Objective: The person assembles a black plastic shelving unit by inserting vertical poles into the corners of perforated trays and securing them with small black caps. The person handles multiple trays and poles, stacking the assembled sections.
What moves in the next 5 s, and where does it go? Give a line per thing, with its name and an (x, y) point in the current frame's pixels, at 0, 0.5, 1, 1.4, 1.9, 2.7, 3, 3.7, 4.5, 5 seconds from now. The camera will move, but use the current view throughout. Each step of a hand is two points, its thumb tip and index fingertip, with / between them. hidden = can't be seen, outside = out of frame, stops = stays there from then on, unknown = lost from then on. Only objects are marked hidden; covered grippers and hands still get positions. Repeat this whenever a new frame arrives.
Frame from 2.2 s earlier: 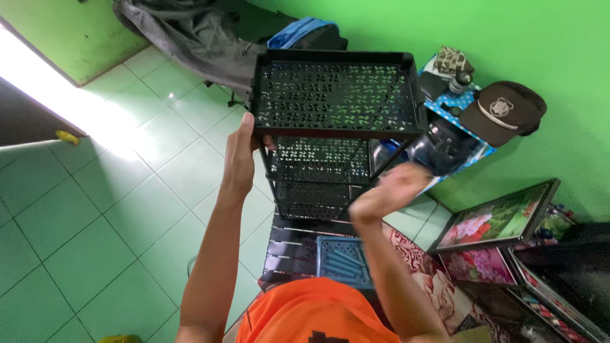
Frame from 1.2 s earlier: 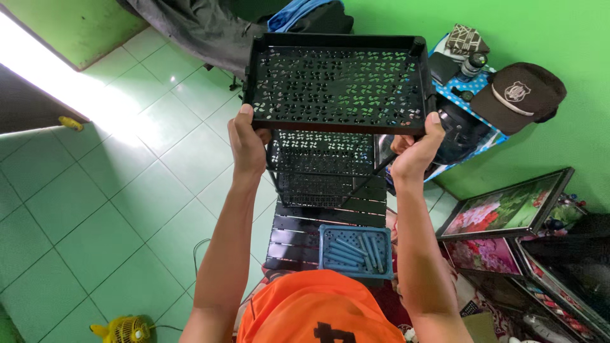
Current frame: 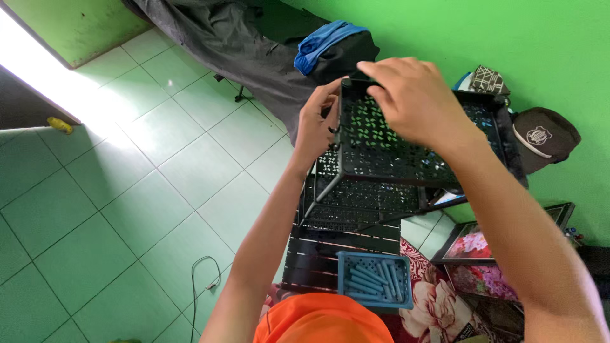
left hand: (341, 101)/(344, 79) (338, 101)/(341, 82) (339, 106)/(345, 90) (337, 101)/(341, 86) (336, 99)/(340, 81) (335, 101)/(342, 85) (326, 87)/(344, 84) (330, 67)/(341, 75) (327, 65)/(341, 83) (325, 65)/(333, 80)
right hand: (370, 89)/(364, 64) (354, 83)/(348, 74) (353, 78)/(350, 71) (353, 79)/(351, 74) (351, 81)/(351, 75) (352, 78)/(352, 74) (353, 75)/(352, 73) (507, 78)/(480, 85) (483, 83)/(456, 80) (474, 86)/(450, 85)

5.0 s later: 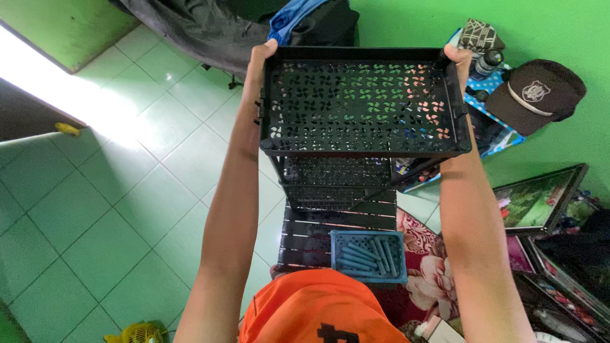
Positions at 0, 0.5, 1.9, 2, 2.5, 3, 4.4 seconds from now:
black plastic shelving unit: (351, 145) (349, 147) (345, 143) (345, 145) (339, 142) (340, 138) (326, 136)
left hand: (271, 41)/(286, 57) (227, 115)/(246, 110) (256, 114)/(271, 143) (256, 115)/(273, 142) (222, 55)/(235, 49) (262, 29)/(265, 49) (283, 180)/(283, 176)
right hand: (450, 43)/(424, 45) (503, 96)/(474, 101) (459, 124)/(426, 150) (460, 122)/(425, 147) (490, 69)/(459, 64) (440, 40)/(424, 43) (362, 195)/(363, 189)

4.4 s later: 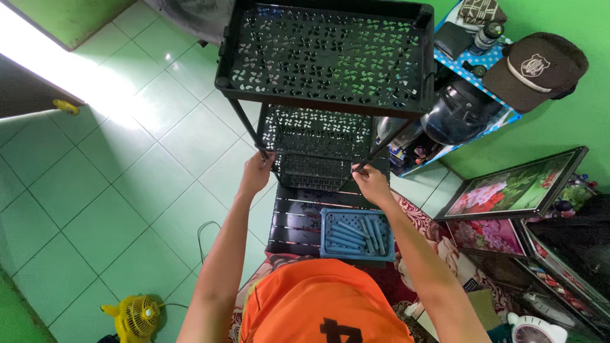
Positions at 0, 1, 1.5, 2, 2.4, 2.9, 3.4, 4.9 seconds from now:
blue perforated trays with poles: (356, 234) (356, 234) (356, 234) (356, 234) (356, 234) (356, 234) (356, 234) (344, 275)
short blue plastic pole: hidden hidden hidden hidden (348, 258) (348, 258) (348, 258) (353, 241)
left hand: (271, 157)/(272, 153) (273, 154)/(270, 148) (275, 161)/(262, 147) (285, 183)/(256, 159) (273, 202)/(256, 177) (277, 202)/(267, 182) (295, 201)/(277, 183) (292, 198)/(284, 186)
right hand: (354, 173)/(354, 166) (354, 168)/(356, 161) (355, 171)/(361, 160) (349, 190)/(367, 167) (340, 227)/(357, 194) (348, 221)/(361, 193) (341, 207)/(357, 187) (408, 232)/(408, 222)

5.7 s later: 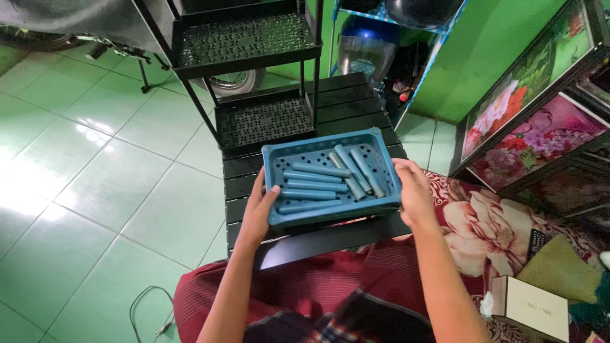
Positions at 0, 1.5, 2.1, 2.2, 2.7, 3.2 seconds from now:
blue perforated trays with poles: (330, 176) (316, 173) (314, 173) (319, 172) stops
short blue plastic pole: (321, 170) (308, 168) (308, 166) (308, 166) (261, 148) (259, 154)
left hand: (276, 188)/(267, 167) (255, 190)/(262, 170) (260, 188)/(262, 171) (260, 188)/(263, 170) (249, 162)/(250, 146) (257, 163)/(257, 150)
right hand: (399, 165)/(393, 161) (334, 213)/(336, 203) (326, 218)/(334, 197) (317, 206)/(327, 191) (253, 155)/(257, 141) (251, 158)/(259, 149)

